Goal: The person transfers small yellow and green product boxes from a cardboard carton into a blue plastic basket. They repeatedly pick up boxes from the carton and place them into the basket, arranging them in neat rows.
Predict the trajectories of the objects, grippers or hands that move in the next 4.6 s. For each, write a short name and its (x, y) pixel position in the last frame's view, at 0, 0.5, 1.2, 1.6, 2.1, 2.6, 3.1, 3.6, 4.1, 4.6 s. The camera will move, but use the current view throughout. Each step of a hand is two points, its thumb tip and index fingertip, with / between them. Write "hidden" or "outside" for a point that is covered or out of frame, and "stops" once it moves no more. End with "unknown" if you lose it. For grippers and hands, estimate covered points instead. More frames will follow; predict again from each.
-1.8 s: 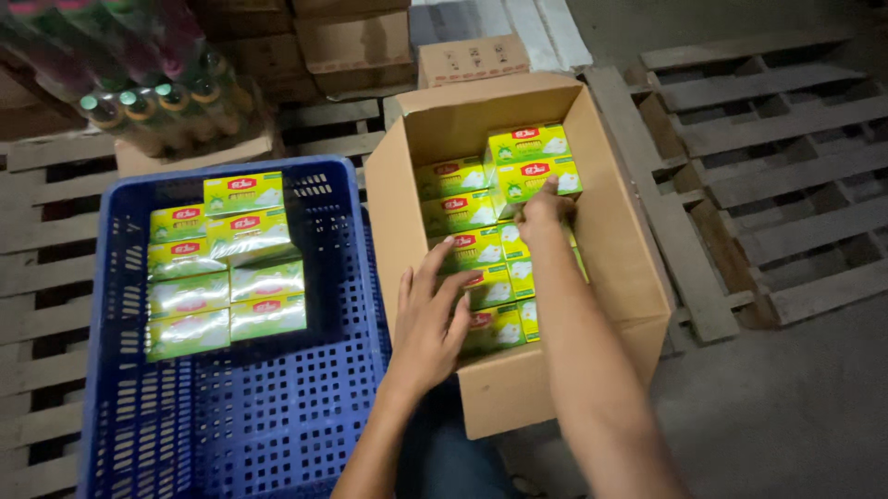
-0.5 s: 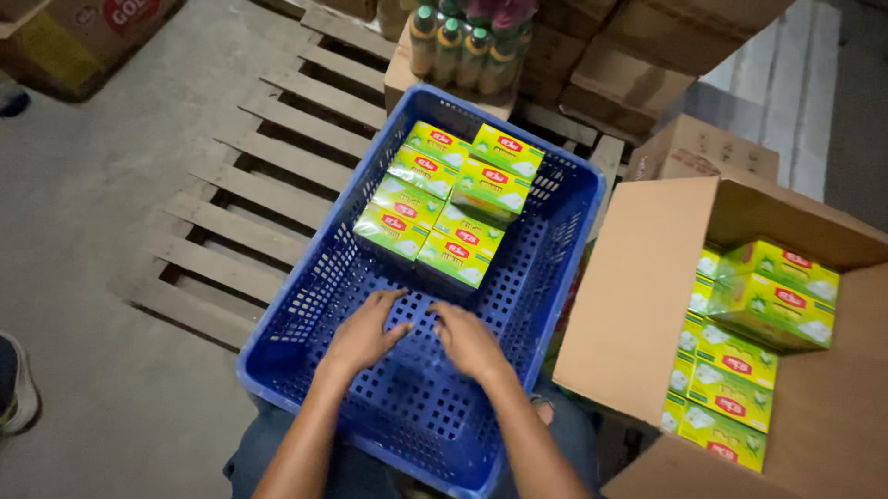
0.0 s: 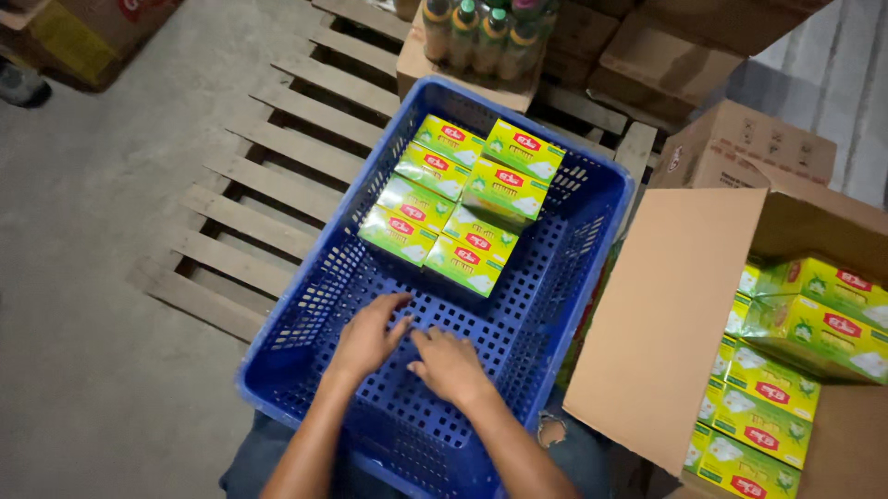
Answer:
yellow-green tea box: (506, 190) (506, 187) (474, 202) (495, 226) (785, 435) (847, 379) (798, 368) (807, 379) (806, 375) (824, 379)
left hand: (409, 319)/(412, 297) (463, 224)/(471, 174) (450, 230)/(440, 176) (481, 280)/(454, 206) (742, 475)/(773, 377) (775, 492)/(797, 429) (781, 485)/(783, 436) (783, 483)/(785, 449) (781, 490)/(800, 475) (549, 480)/(561, 419)
right hand: (413, 367)/(414, 335) (426, 367)/(428, 338) (417, 371)/(421, 341) (432, 398)/(426, 359) (779, 495)/(855, 416) (837, 413)/(858, 346) (795, 397)/(807, 335) (812, 406)/(810, 338) (810, 420)/(811, 336) (799, 368)/(820, 312)

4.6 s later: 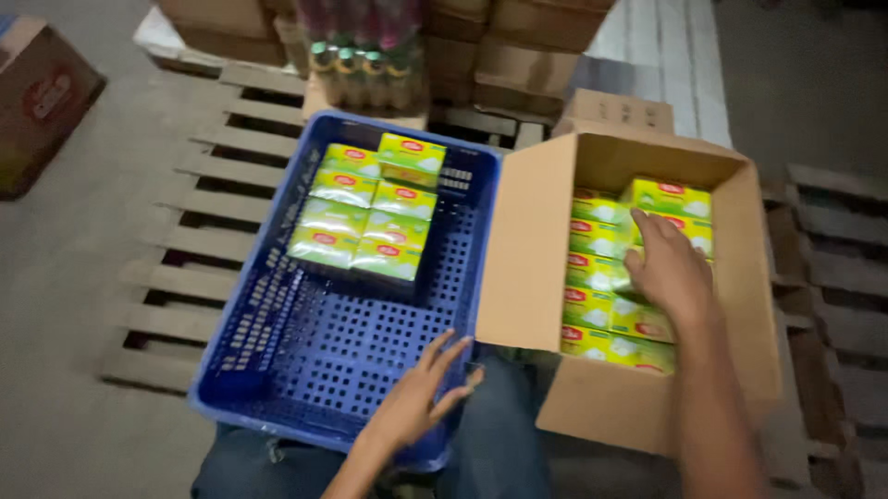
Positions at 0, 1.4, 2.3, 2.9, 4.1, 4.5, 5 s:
yellow-green tea box: (411, 154) (414, 153) (378, 179) (514, 264) (659, 301) stops
left hand: (467, 389)/(467, 340) (374, 164)/(389, 128) (369, 209)/(337, 158) (485, 306)/(468, 232) (614, 329)/(619, 297) (603, 329)/(616, 303) (606, 325)/(618, 308)
right hand: (634, 255)/(638, 212) (365, 338)/(367, 338) (350, 356)/(335, 327) (553, 349)/(550, 312) (666, 328)/(662, 267) (699, 338)/(665, 268) (663, 330)/(664, 265)

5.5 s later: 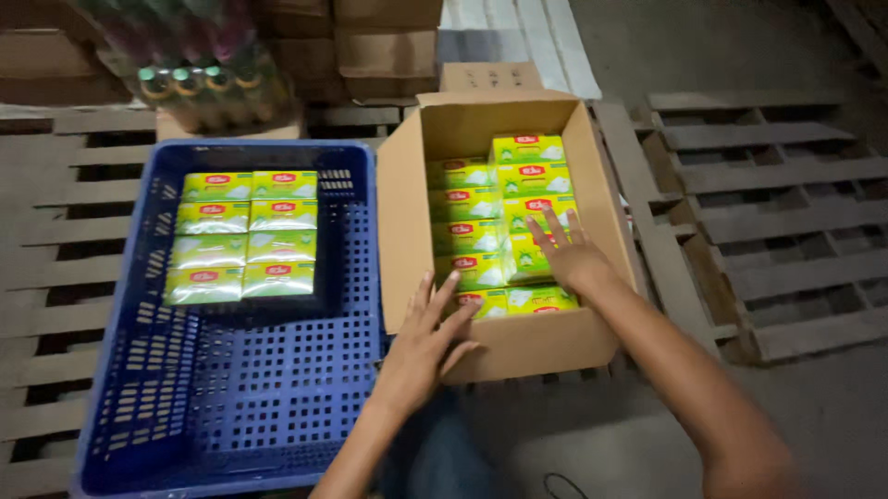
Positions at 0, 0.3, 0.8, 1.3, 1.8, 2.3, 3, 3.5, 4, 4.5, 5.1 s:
yellow-green tea box: (203, 284) (203, 284) (203, 284) (203, 284) (217, 290) (216, 297) (195, 384) (292, 321) (404, 255) (514, 256) (565, 279)
left hand: (477, 341)/(478, 305) (449, 383)/(458, 330) (270, 402)/(260, 360) (203, 357)/(187, 319) (192, 287)/(189, 271) (205, 293)/(194, 273) (202, 422)/(159, 365) (305, 359)/(271, 272) (400, 284)/(365, 211) (485, 309)/(444, 242) (483, 309)/(447, 246)
right hand: (566, 273)/(535, 224) (544, 241)/(512, 203) (271, 320)/(251, 294) (294, 390)/(285, 354) (297, 390)/(293, 351) (292, 404)/(282, 365) (277, 410)/(266, 381) (326, 355)/(296, 292) (414, 285)/(393, 216) (533, 281)/(506, 233) (570, 304)/(531, 283)

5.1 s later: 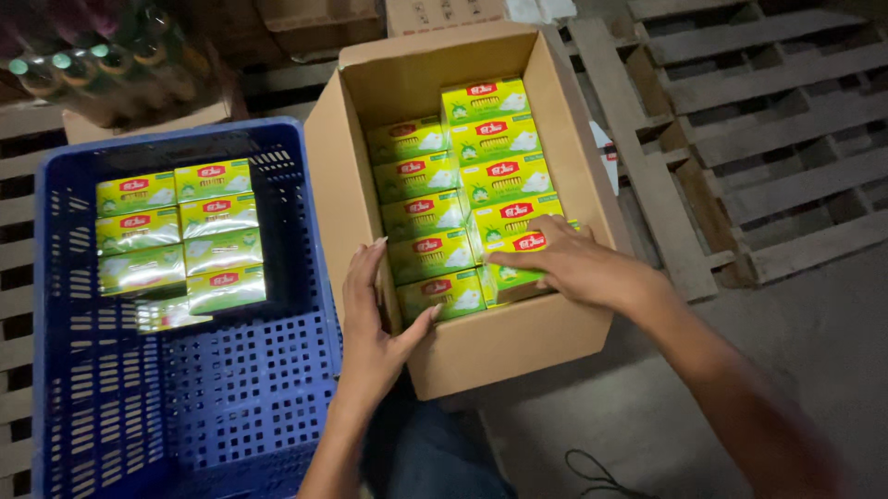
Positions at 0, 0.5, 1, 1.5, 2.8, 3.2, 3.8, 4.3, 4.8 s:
left hand: (435, 311)/(380, 245) (432, 310)/(382, 248) (432, 310)/(383, 248) (429, 312)/(378, 250) (428, 311)/(382, 252) (425, 313)/(384, 253) (369, 415)/(338, 339) (207, 431)/(186, 387) (190, 350)/(154, 298)
right hand: (541, 282)/(495, 263) (547, 273)/(475, 227) (540, 267)/(473, 242) (477, 260)/(461, 250) (460, 154)/(438, 121) (433, 190)/(447, 128) (240, 295)/(188, 245) (247, 391)/(240, 362) (234, 423)/(226, 393)

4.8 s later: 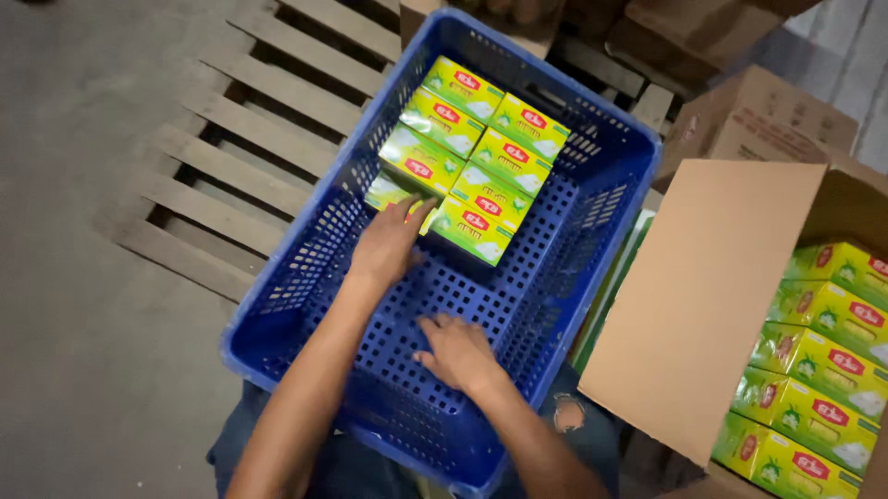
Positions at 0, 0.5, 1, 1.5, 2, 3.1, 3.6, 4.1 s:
yellow-green tea box: (472, 230) (476, 231) (476, 234) (441, 245) (699, 485) (817, 351) (786, 279) (805, 284)
left hand: (418, 261)/(434, 200) (438, 231)/(457, 195) (439, 225)/(458, 205) (417, 282)/(402, 213) (601, 480)/(646, 353) outside/(809, 481) outside/(792, 477) outside/(802, 487)
right hand: (418, 356)/(418, 320) (408, 361)/(410, 327) (415, 355)/(417, 324) (422, 377)/(418, 338) outside (885, 339)/(867, 297) (841, 253)/(800, 248) (825, 327)/(815, 258)

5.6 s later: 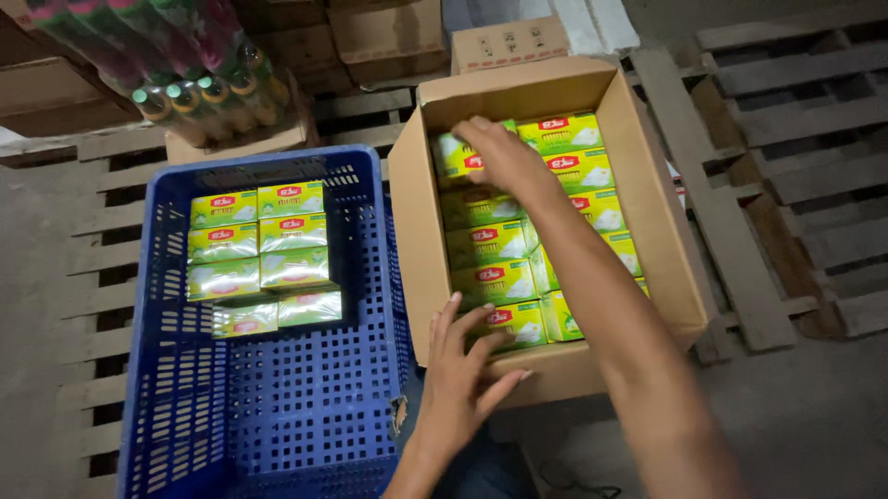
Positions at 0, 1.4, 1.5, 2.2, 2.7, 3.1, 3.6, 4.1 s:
yellow-green tea box: (472, 152) (461, 158) (451, 166) (451, 166) (451, 166) hidden hidden hidden
yellow-green tea box: (223, 279) (223, 279) (223, 279) (223, 279) (223, 279) (232, 279) (233, 281) (241, 289)
left hand: (524, 370)/(509, 337) (503, 381)/(500, 344) (488, 392)/(480, 344) (271, 430)/(260, 398) (212, 351)/(202, 319) (216, 290)/(209, 266) (211, 280)/(203, 264) (214, 287)/(211, 271)
right hand: (476, 180)/(456, 137) (478, 174)/(458, 127) (447, 167)/(426, 118) (324, 416)/(321, 393) (301, 436)/(304, 412) (316, 427)/(309, 399) (323, 427)/(309, 399) (315, 426)/(304, 398)

